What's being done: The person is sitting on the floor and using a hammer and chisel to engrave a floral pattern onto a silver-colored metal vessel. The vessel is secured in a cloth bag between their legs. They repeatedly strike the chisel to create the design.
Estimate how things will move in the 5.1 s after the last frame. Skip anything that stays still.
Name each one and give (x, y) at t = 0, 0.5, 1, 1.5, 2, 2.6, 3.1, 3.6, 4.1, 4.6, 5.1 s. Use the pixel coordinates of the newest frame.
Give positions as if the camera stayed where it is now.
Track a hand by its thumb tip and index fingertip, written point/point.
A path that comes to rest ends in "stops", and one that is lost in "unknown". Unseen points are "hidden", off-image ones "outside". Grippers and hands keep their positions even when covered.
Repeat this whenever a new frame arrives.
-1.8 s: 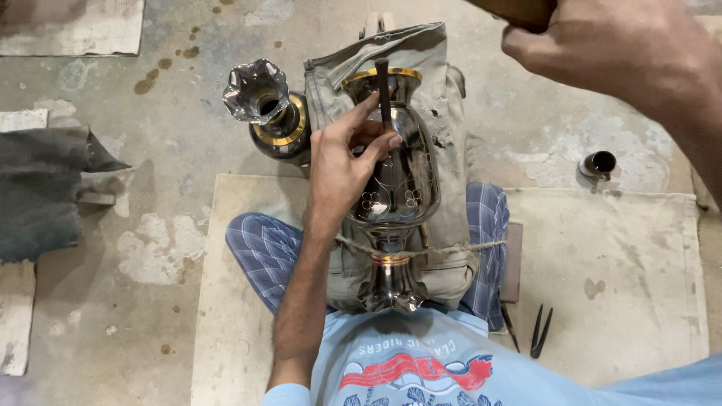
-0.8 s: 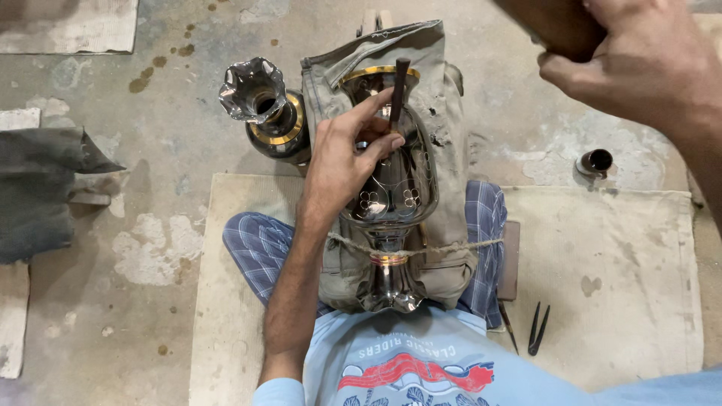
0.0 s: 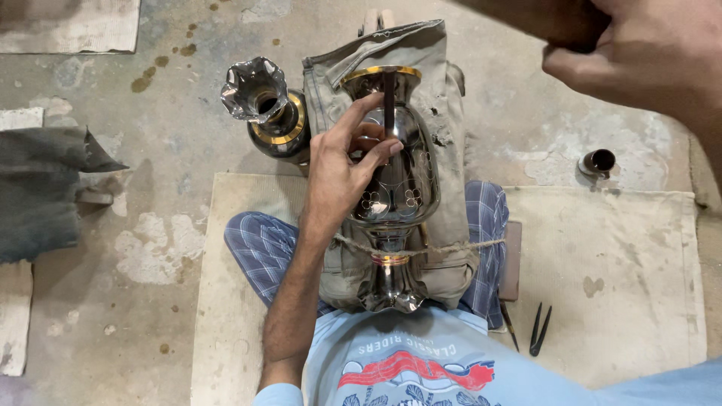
dark metal chisel: (389, 104) (390, 105) (361, 124) (358, 141) (353, 136) (365, 125) (385, 107) (401, 104) (436, 119) (453, 154) (449, 147)
wooden striking stick (mallet): (547, 19) (497, 42) (440, 54) (423, 78) (415, 40) (443, 58) (490, 47) (521, 68) (532, 106) (590, 179) (482, 204)
left hand: (399, 146)/(381, 95) (399, 146)/(381, 96) (385, 150)/(359, 117) (387, 156)/(356, 138) (386, 151)/(355, 130) (391, 146)/(363, 120) (398, 146)/(380, 103) (403, 150)/(394, 101) (410, 158)/(428, 110) (410, 171)/(448, 144) (412, 167)/(449, 137)
right hand: (551, 59)/(541, 6) (545, 55)/(522, 12) (501, 63)/(440, 11) (471, 56)/(408, 39) (490, 68)/(421, 11) (498, 56)/(443, 7) (544, 69)/(505, 17) (559, 99)/(522, 35) (544, 151)/(546, 94) (527, 198)/(564, 165) (493, 235)/(498, 181)

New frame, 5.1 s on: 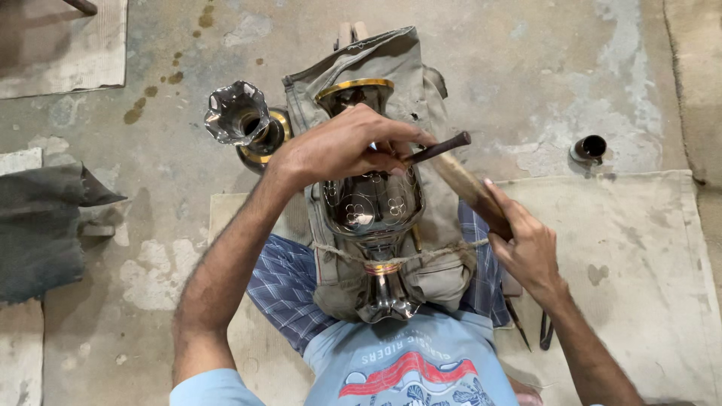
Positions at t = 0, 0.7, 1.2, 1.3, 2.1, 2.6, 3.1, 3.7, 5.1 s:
dark metal chisel: (438, 149) (439, 152) (424, 116) (430, 122) (438, 159) (431, 133) (401, 110) (386, 104) (359, 111)
wooden striking stick (mallet): (479, 201) (573, 174) (532, 168) (507, 174) (513, 185) (520, 147) (509, 99) (539, 49) (470, 18)
left hand: (403, 172)/(436, 138) (400, 177)/(434, 144) (403, 155)/(423, 110) (403, 161)/(426, 116) (400, 173)/(432, 146) (398, 161)/(422, 126) (390, 151)/(395, 107) (389, 151)/(379, 107) (382, 148)/(354, 110)
right hand: (494, 230)/(493, 177) (519, 196)/(541, 166) (513, 203)/(540, 151) (497, 216)/(522, 159) (510, 194)/(545, 154) (522, 177)/(540, 128) (537, 126)/(534, 56) (528, 94)/(503, 18) (498, 49)/(501, 21)

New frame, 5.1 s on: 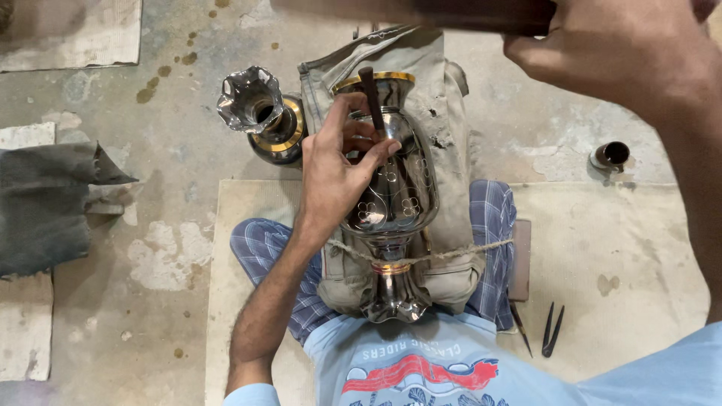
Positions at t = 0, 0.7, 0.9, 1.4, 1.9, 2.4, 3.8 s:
dark metal chisel: (373, 103) (390, 104) (393, 100) (399, 100) (431, 111) (441, 125) (419, 109)
wooden striking stick (mallet): (496, 11) (507, 42) (548, 26) (546, 50) (521, 104) (527, 147) (553, 62)
left hand: (395, 142)/(369, 102) (401, 149)/(386, 103) (400, 146)/(388, 95) (400, 148)/(392, 97) (409, 153)/(424, 104) (408, 158)/(438, 112) (404, 154)/(415, 103)
right hand: (524, 45)/(530, 15) (540, 71)/(511, 11) (549, 61)/(558, 9) (553, 90)/(530, 24) (546, 136)/(551, 72) (541, 189)/(550, 134) (562, 116)/(546, 45)

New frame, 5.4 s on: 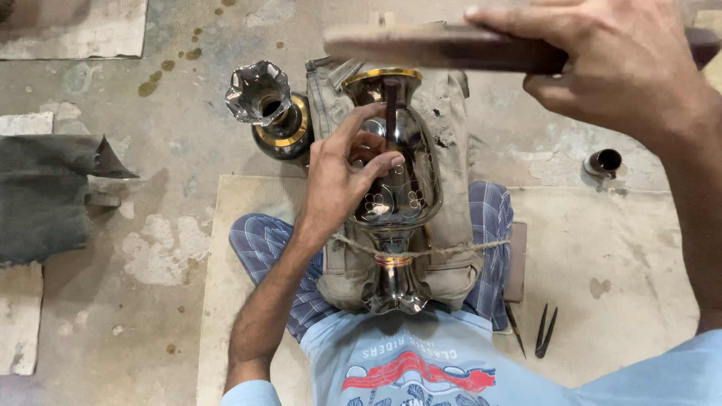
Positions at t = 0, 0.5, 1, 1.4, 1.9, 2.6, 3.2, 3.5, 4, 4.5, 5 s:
dark metal chisel: (391, 115) (391, 114) (456, 138) (459, 143) (462, 153) (467, 166) (465, 184) (462, 193) (452, 207) (379, 117) (390, 116)
wooden striking stick (mallet): (502, 51) (519, 68) (491, 162) (539, 148) (560, 162) (559, 191) (525, 206) (533, 209) (566, 264) (544, 150) (561, 43)
left hand: (400, 157)/(386, 106) (403, 149)/(389, 98) (429, 172)/(456, 125) (428, 173)/(456, 133) (428, 175)/(460, 141) (429, 184)/(465, 154) (427, 196)/(467, 169) (425, 196)/(464, 177) (413, 200)/(450, 187) (390, 154)/(372, 103) (402, 155)/(387, 102)
right hand: (537, 73)/(497, 12) (554, 95)/(513, 32) (510, 194)/(507, 158) (533, 181)/(551, 155) (521, 192)/(543, 169) (518, 210)/(542, 191) (522, 221)/(531, 202) (519, 217)/(536, 204) (524, 223)/(555, 223) (527, 211)/(560, 157) (546, 92)/(559, 19)

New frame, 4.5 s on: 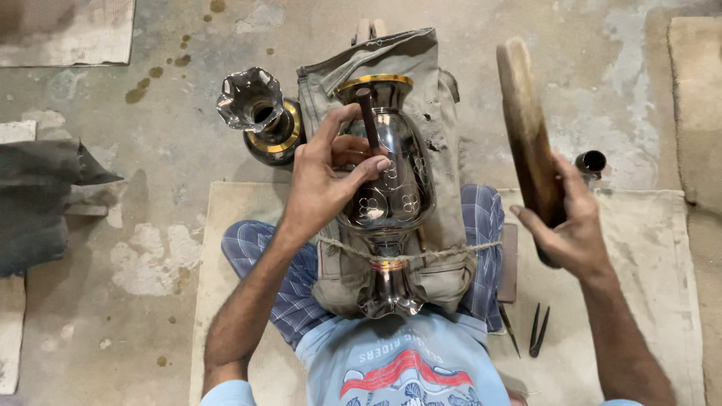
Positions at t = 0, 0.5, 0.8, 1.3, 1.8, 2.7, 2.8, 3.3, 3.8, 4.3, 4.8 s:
dark metal chisel: (369, 122) (380, 121) (382, 118) (382, 119) (376, 122) (362, 133) (357, 119) (430, 126) (438, 141) (424, 120) (397, 112)
wooden striking stick (mallet): (531, 152) (544, 49) (489, 56) (491, 28) (477, 40) (451, 61) (471, 41) (502, 146) (573, 103) (524, 113) (512, 68)
left hand: (381, 159)/(361, 108) (393, 160)/(376, 107) (392, 159)/(379, 109) (392, 160)/(378, 110) (392, 161)/(375, 117) (385, 159)/(357, 119) (380, 147)/(353, 105) (402, 163)/(429, 114) (404, 168)/(442, 127) (402, 157)/(419, 110) (397, 154)/(392, 106)
right hand: (517, 213)/(547, 158) (531, 96)/(541, 25) (551, 79)/(492, 24) (530, 69)/(486, 6) unknown

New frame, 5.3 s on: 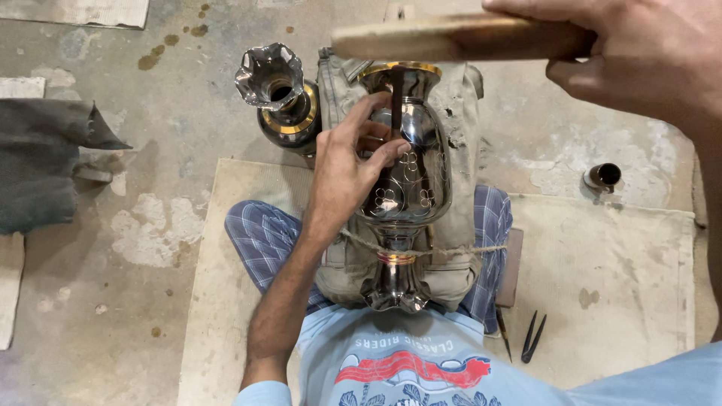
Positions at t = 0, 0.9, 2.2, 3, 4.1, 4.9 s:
dark metal chisel: (397, 103) (373, 121) (386, 121) (369, 112) (404, 108) (430, 114)
wooden striking stick (mallet): (502, 37) (447, 44) (476, 42) (466, 37) (549, 45) (523, 109)
left hand: (407, 146)/(389, 95) (396, 148)/(371, 113) (405, 159)/(383, 118) (394, 144)/(364, 103) (407, 151)/(397, 100) (408, 152)/(425, 102)
right hand: (557, 67)/(529, 18) (509, 43)/(517, 26) (540, 69)/(507, 23) (532, 63)/(506, 30) (546, 78)/(544, 32) (546, 151)/(541, 90)

